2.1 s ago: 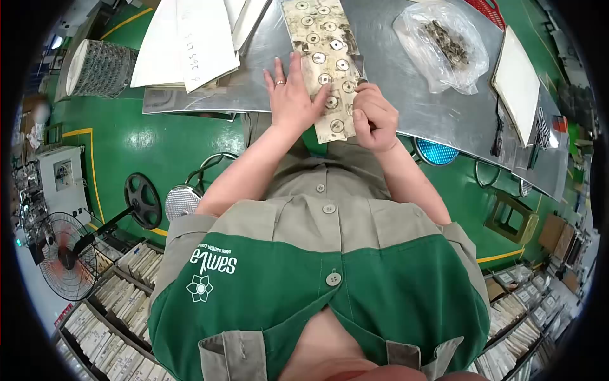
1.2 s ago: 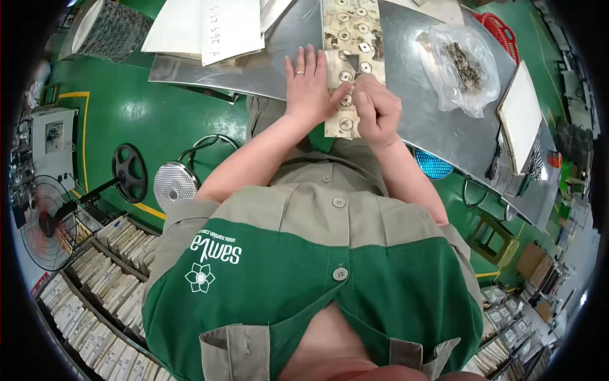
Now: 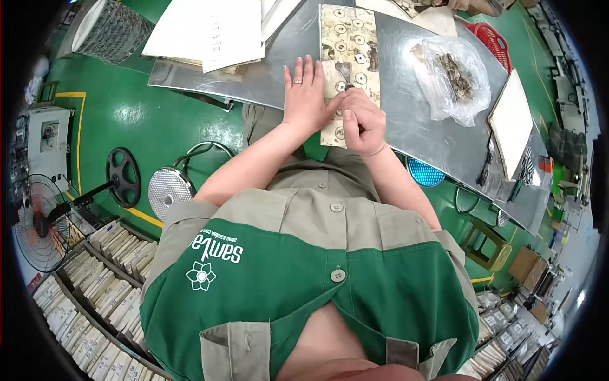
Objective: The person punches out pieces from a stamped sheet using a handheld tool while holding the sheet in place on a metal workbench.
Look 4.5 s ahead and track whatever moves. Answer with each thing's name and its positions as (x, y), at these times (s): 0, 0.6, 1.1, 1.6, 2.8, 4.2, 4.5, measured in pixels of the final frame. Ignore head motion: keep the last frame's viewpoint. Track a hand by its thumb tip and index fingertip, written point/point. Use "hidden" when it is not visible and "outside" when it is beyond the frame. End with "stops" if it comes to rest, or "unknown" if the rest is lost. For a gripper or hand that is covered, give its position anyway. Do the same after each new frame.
wooden-handled chisel: (349, 86) (353, 86) (354, 87) (349, 77) (370, 81) (406, 118) (408, 118)
left hand: (342, 96)/(315, 62) (343, 96)/(316, 62) (341, 95)/(315, 62) (343, 97)/(315, 62) (332, 64)/(352, 55) (462, 79)/(471, 78) (471, 88)/(467, 80)
right hand: (348, 106)/(345, 117) (351, 109)/(350, 118) (352, 105)/(349, 116) (347, 97)/(344, 107) (374, 97)/(368, 107) (435, 118)/(425, 128) (436, 117)/(426, 127)

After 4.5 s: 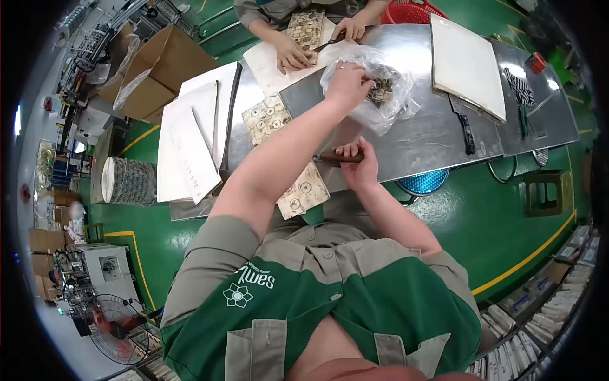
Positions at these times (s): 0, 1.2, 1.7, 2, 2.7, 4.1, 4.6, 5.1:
wooden-handled chisel: (337, 158) (326, 156) (326, 155) (325, 155) (246, 181) (326, 138) (326, 146) (325, 146)
left hand: (374, 84)/(368, 80) (251, 142)/(231, 135) (248, 153)/(234, 145) (248, 153)/(232, 145) (281, 170)/(243, 150) (277, 171)/(242, 154) (275, 165)/(244, 152) (266, 162)/(244, 151)
right hand: (362, 137)/(358, 153) (360, 135)/(356, 150) (359, 134)/(355, 148) (358, 133)/(354, 148) (255, 188)/(267, 193) (357, 111)/(355, 130) (359, 126)/(350, 133) (361, 123)/(350, 133)

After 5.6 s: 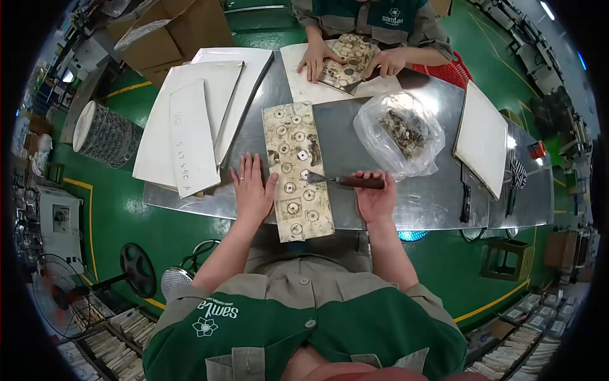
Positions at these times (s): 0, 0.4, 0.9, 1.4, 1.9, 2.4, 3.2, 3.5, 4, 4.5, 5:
wooden-handled chisel: (346, 181) (347, 180) (346, 184) (348, 174) (262, 204) (268, 226) (271, 199) (270, 192) (267, 198) (269, 196) (268, 205)
right hand: (390, 172)/(377, 177) (389, 171)/(376, 178) (390, 171)/(378, 180) (412, 158)/(391, 167) (275, 222)/(276, 207) (252, 236)/(262, 231) (258, 211)/(264, 211) (258, 216)/(268, 215) (260, 231)/(267, 227) (260, 231)/(268, 228) (254, 220)/(262, 218)

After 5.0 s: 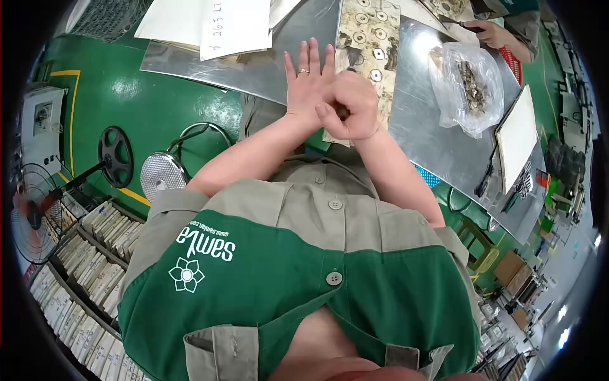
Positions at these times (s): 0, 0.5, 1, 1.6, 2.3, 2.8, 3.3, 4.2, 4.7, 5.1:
wooden-handled chisel: (345, 95) (345, 100) (353, 88) (355, 73) (342, 104) (352, 85) (336, 101) (344, 92) (349, 83) (345, 94)
right hand: (319, 108)/(329, 108) (319, 101)/(330, 103) (329, 97)/(339, 99) (327, 90)/(336, 91) (320, 130)/(325, 126) (318, 115)/(332, 118) (311, 112)/(321, 113) (316, 106)/(327, 109) (315, 120)/(330, 121) (317, 101)/(328, 103)

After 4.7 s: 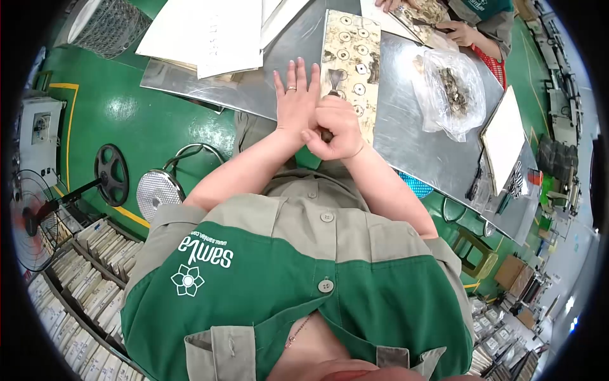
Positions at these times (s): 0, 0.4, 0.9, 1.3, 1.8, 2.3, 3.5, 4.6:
wooden-handled chisel: (333, 95) (329, 106) (333, 94) (336, 83) (334, 96) (331, 106) (320, 116) (335, 92)
left hand: (320, 100)/(311, 63) (322, 101)/(314, 66) (322, 100)/(314, 65) (334, 106)/(314, 64) (326, 103)/(312, 64) (326, 102)/(315, 66) (322, 97)/(313, 63) (327, 104)/(312, 63)
right hand: (303, 131)/(317, 131) (304, 113)/(315, 115) (304, 119)/(315, 119) (313, 94)/(321, 97) (309, 122)/(318, 123) (308, 118)/(318, 120) (296, 127)/(307, 127) (318, 116)/(323, 116)

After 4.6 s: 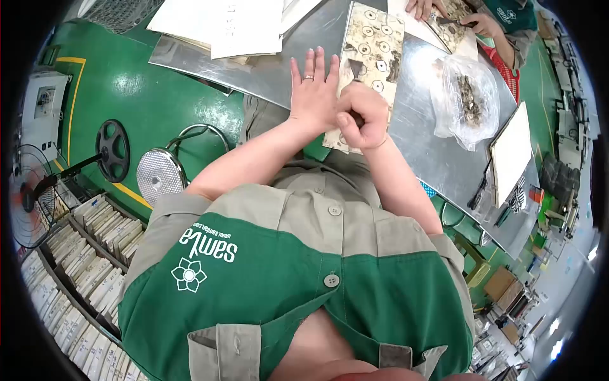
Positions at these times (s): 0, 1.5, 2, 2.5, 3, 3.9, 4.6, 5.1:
wooden-handled chisel: (356, 88) (345, 100) (345, 96) (347, 94) (341, 90) (342, 104) (342, 99) (347, 85)
right hand: (336, 110)/(341, 110) (322, 100)/(331, 102) (322, 97)/(331, 100) (324, 93)/(335, 97) (317, 88)/(325, 89) (319, 106)/(327, 106) (315, 94)/(327, 98) (322, 86)/(331, 90)

